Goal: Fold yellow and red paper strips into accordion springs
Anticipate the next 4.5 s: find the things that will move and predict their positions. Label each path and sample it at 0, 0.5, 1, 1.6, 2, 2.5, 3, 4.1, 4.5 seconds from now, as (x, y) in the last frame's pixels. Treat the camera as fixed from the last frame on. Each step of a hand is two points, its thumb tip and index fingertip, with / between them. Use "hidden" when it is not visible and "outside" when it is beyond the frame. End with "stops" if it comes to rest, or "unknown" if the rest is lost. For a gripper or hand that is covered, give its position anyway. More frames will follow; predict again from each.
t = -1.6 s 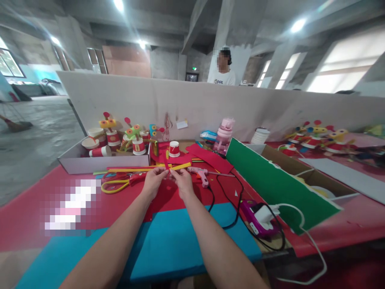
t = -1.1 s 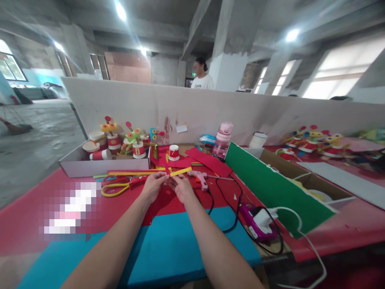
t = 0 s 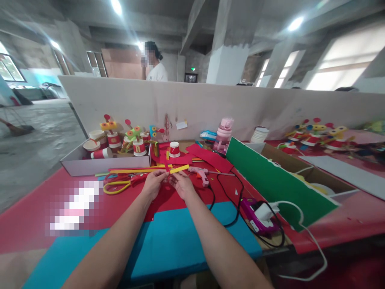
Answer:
yellow paper strip: (179, 169) (172, 174) (162, 178) (162, 177) (166, 172) (161, 171) (161, 171) (160, 170) (163, 165)
red paper strip: (167, 167) (167, 167) (168, 166) (169, 165) (174, 162) (174, 161) (172, 161) (173, 163) (176, 164)

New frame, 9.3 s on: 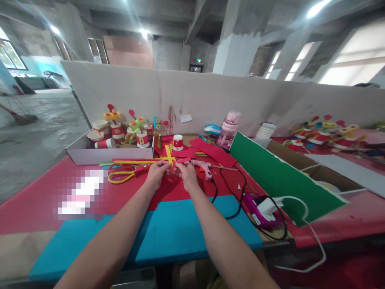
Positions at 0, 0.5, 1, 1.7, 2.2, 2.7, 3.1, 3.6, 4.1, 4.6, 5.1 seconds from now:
yellow paper strip: (169, 155) (170, 156) (172, 153) (177, 153) (176, 155) (176, 155) (175, 155) (177, 155) (178, 155) (178, 155) (180, 160)
red paper strip: (182, 161) (178, 164) (168, 165) (167, 162) (165, 163) (165, 163) (165, 161) (167, 160) stops

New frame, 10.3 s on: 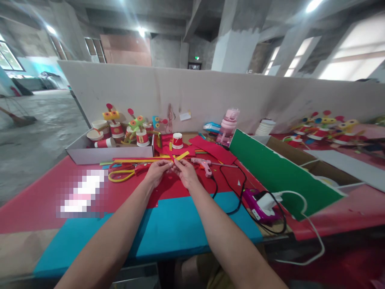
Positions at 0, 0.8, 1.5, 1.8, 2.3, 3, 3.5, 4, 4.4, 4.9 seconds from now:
yellow paper strip: (182, 156) (182, 159) (181, 161) (180, 163) (181, 163) (181, 164) (181, 163) stops
right hand: (174, 160)/(176, 162) (173, 161)/(175, 162) (172, 161)/(173, 162) (172, 162)/(175, 162) (172, 162)/(176, 162) (171, 163)/(175, 163) (172, 164)/(175, 163) (174, 161)/(175, 161) (188, 154)/(185, 158) (174, 161)/(176, 162)

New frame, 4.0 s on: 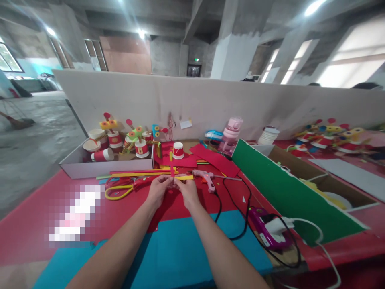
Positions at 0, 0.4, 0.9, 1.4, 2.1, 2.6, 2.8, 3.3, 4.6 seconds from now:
yellow paper strip: (184, 177) (182, 176) (184, 177) (174, 183) (168, 182) (167, 177) (164, 175) (170, 174) (167, 179)
red paper strip: (173, 172) (171, 172) (172, 173) (172, 173) (174, 171) (177, 171) (177, 172) (183, 175) (180, 178)
left hand: (174, 178)/(173, 178) (173, 178)/(171, 178) (174, 179)/(174, 178) (174, 179)/(173, 178) (174, 182)/(173, 177) (175, 179)/(175, 177) (173, 178)/(172, 180) (171, 176)/(170, 179) (162, 171)/(161, 174)
right hand: (175, 177)/(176, 177) (190, 170)/(187, 173) (175, 179)/(177, 178) (175, 177)/(176, 178) (175, 178)/(174, 178) (177, 176)/(177, 178) (173, 178)/(174, 179) (173, 178)/(177, 180) unknown

